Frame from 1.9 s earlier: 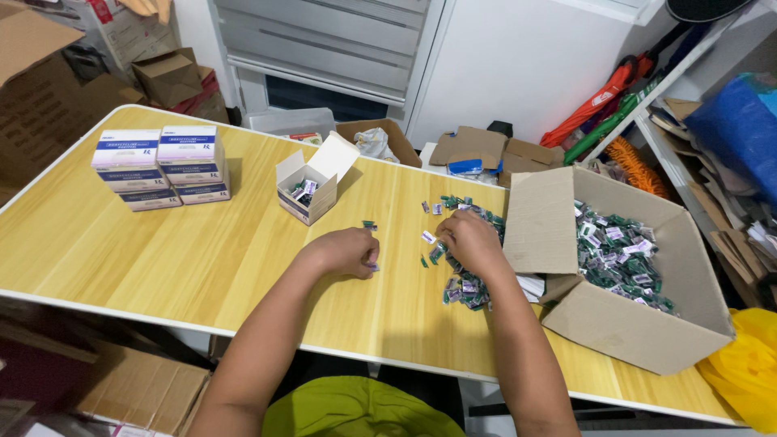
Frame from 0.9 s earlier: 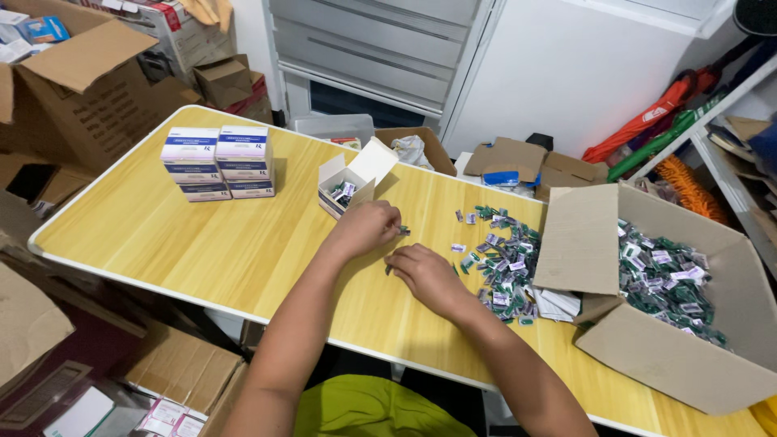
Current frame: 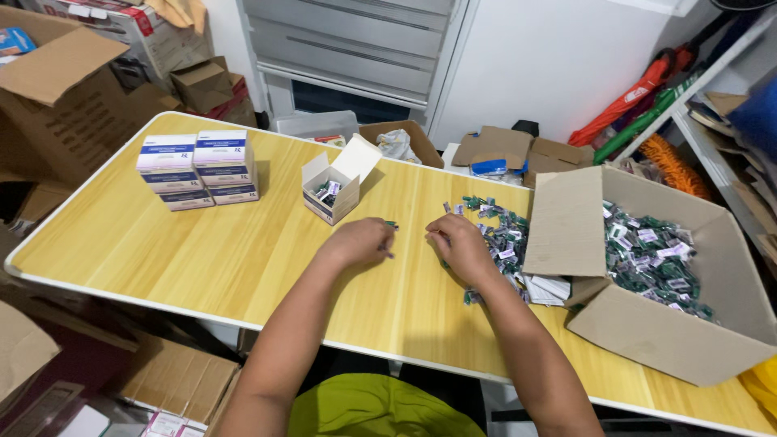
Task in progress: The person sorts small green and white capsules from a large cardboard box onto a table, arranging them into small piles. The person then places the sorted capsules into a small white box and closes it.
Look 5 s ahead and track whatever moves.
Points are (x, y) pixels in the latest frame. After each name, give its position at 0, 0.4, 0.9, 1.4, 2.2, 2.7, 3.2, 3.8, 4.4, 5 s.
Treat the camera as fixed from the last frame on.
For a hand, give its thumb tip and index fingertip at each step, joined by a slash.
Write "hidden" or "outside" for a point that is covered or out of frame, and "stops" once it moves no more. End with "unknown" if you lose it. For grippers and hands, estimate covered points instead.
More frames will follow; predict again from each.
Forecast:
green and white capsule packet: (388, 252) (378, 229) (375, 224) stops
green and white capsule packet: hidden (449, 241) (448, 240) (437, 257) (388, 259) (358, 253) (374, 244) (368, 249) (374, 255) (373, 253)
green and white capsule packet: hidden hidden hidden hidden (430, 257) (390, 252) (390, 252) (388, 256) (389, 254) (395, 257)
green and white capsule packet: hidden hidden hidden hidden hidden (461, 251) (406, 275) (384, 286) stops
left hand: (387, 259)/(381, 250) (375, 227)/(378, 223) (442, 271)/(444, 263) (445, 280)/(444, 244) (380, 259)/(384, 259) (348, 251)/(351, 252) (365, 246)/(366, 244) (362, 253)/(353, 249) (371, 260)/(369, 247) (374, 257)/(368, 250)
right hand: (430, 235)/(431, 230) (457, 230)/(456, 223) (455, 240)/(452, 235) (471, 235)/(469, 230) (430, 265)/(429, 259) (463, 261)/(458, 244) (407, 277)/(406, 275) (396, 260)/(390, 250) (399, 252)/(390, 243) (397, 265)/(398, 254)

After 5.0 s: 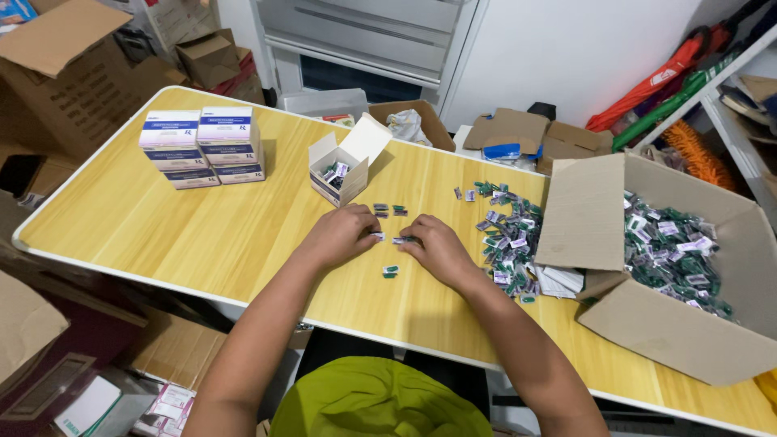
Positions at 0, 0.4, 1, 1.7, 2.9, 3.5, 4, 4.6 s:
first bunch of green and white capsules: (390, 210) (390, 210) (390, 210) (390, 210) (390, 210) (372, 248) (274, 223) (275, 223)
green and white capsule packet: (378, 237) (376, 237) (374, 235) (332, 228) hidden hidden hidden hidden
green and white capsule packet: (399, 240) (407, 234) (397, 239) (388, 242) (357, 254) hidden hidden hidden
left hand: (378, 240)/(373, 233) (374, 236)/(370, 227) (372, 244)/(378, 227) (331, 239)/(334, 221) (334, 233)/(336, 209) (397, 258)/(382, 203) (297, 214)/(298, 209) (336, 232)/(331, 213)
right hand: (401, 249)/(404, 237) (415, 238)/(414, 232) (410, 231)/(398, 229) (388, 244)/(387, 236) (391, 273)/(392, 251) (441, 206)/(444, 200) (503, 185)/(504, 180) (458, 215)/(456, 206)

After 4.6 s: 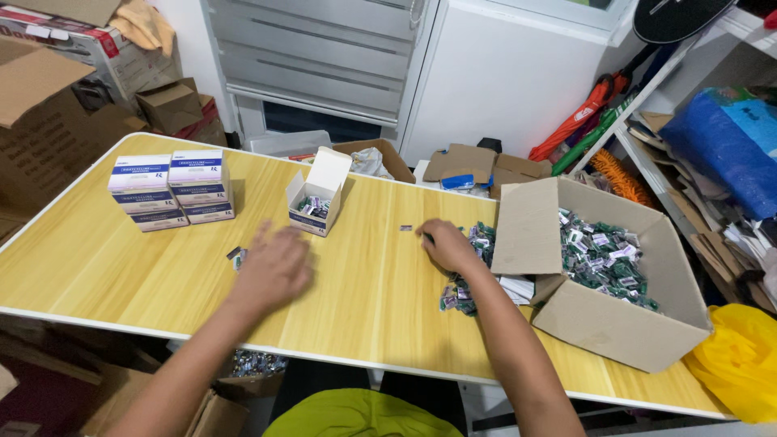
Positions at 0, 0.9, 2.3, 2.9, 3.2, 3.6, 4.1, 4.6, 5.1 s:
green and white capsule packet: hidden (413, 275) (359, 248) (361, 245) (359, 247) (360, 248) (357, 243) (363, 251) (365, 254)
green and white capsule packet: hidden hidden hidden (402, 243) (399, 242) (374, 270) (353, 298) stops
left hand: (309, 263)/(304, 245) (413, 283)/(410, 268) (353, 247)/(364, 236) (348, 240)/(356, 233) (347, 242)/(356, 236) (348, 243)/(354, 239) (347, 247)/(356, 239) (361, 254)/(362, 243) (355, 252)/(368, 251)
right hand: (423, 242)/(420, 234) (443, 238)/(441, 231) (405, 244)/(403, 242) (409, 232)/(401, 226) (402, 246)/(398, 238) (373, 273)/(368, 266) (370, 258)/(362, 248) (367, 265)/(365, 248) (381, 256)/(382, 249)

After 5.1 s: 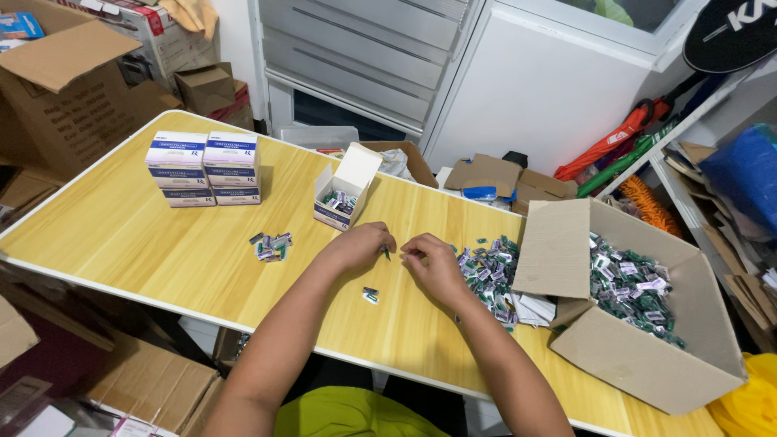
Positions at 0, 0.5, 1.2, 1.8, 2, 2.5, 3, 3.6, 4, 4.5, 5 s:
green and white capsule packet: (387, 252) (387, 252) (386, 254) (377, 253) (384, 255) (374, 254) (367, 251) (368, 263) stops
green and white capsule packet: (370, 296) (370, 296) (370, 296) (369, 296) (378, 293) (392, 267) (371, 290) stops
green and white capsule packet: hidden hidden hidden hidden hidden hidden hidden (448, 256) (428, 265) (403, 285) (403, 285)
left hand: (377, 249)/(391, 251) (374, 242)/(383, 234) (381, 252)/(386, 251) (375, 260)/(377, 247) (374, 263)/(383, 249) (368, 258)/(371, 250) (361, 259)/(367, 244) (392, 249)/(375, 241) (396, 251)/(379, 236) stops
right hand: (404, 257)/(406, 250) (405, 258)/(405, 253) (395, 266)/(393, 258) (373, 291)/(371, 287) (375, 298)/(375, 291) (395, 272)/(391, 265) (402, 265)/(398, 260) (456, 256)/(456, 248) (432, 265)/(432, 260) (482, 249)/(476, 244) (464, 243)/(462, 238)

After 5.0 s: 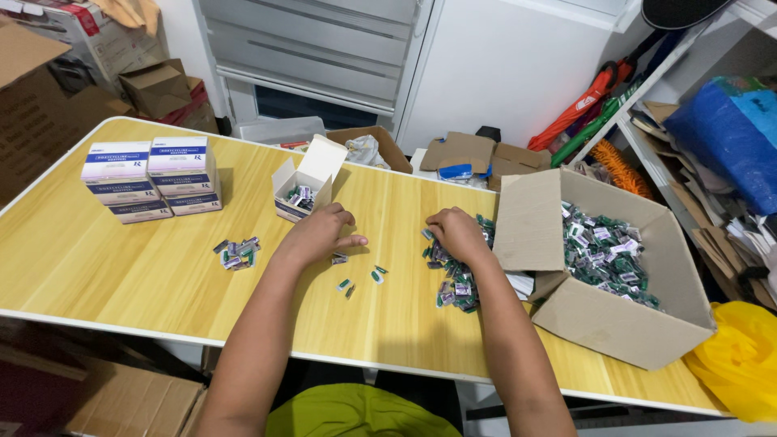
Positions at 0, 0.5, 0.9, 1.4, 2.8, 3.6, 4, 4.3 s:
second bunch of green and white capsules: (378, 274) (378, 274) (378, 274) (378, 274) (378, 274) (362, 246) (351, 254) (358, 243)
green and white capsule packet: (429, 234) (383, 253) (372, 260) (372, 260) (372, 260) hidden hidden hidden
left hand: (366, 245)/(348, 227) (365, 244)/(348, 226) (365, 243)/(348, 225) (364, 246)/(348, 226) (349, 234)/(345, 224) (347, 224)/(344, 218) (343, 213)/(342, 208) (347, 217)/(346, 215)
right hand: (432, 229)/(431, 224) (390, 253)/(386, 249) (455, 225)/(455, 225) (467, 220)/(470, 214) (373, 251)/(371, 245) (367, 259)/(365, 256) (347, 272)/(341, 259) (343, 286)/(339, 280)

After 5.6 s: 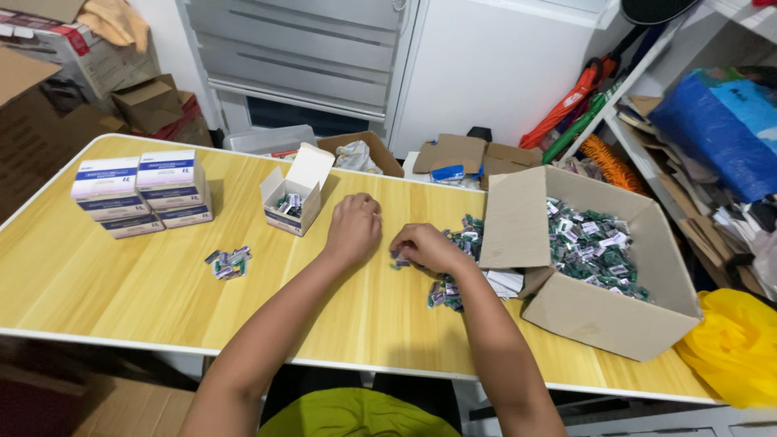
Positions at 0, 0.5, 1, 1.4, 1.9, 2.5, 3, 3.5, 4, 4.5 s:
green and white capsule packet: (398, 260) (396, 263) (384, 257) (357, 269) stops
green and white capsule packet: hidden (378, 261) (341, 262) stops
green and white capsule packet: hidden hidden hidden hidden (420, 259) (384, 284) (384, 284) (384, 284) (384, 279) hidden
left hand: (376, 218)/(376, 215) (381, 272)/(379, 258) (344, 259)/(343, 248) (342, 263)/(340, 250) (352, 239)/(341, 237) stops
right hand: (404, 255)/(395, 250) (401, 258)/(397, 251) (386, 264)/(383, 253) (366, 267)/(364, 257) (425, 259)/(424, 252) (419, 260)/(414, 257) (432, 248)/(428, 245) (402, 271)/(397, 260) (386, 280)/(386, 268) (381, 297)/(371, 284)

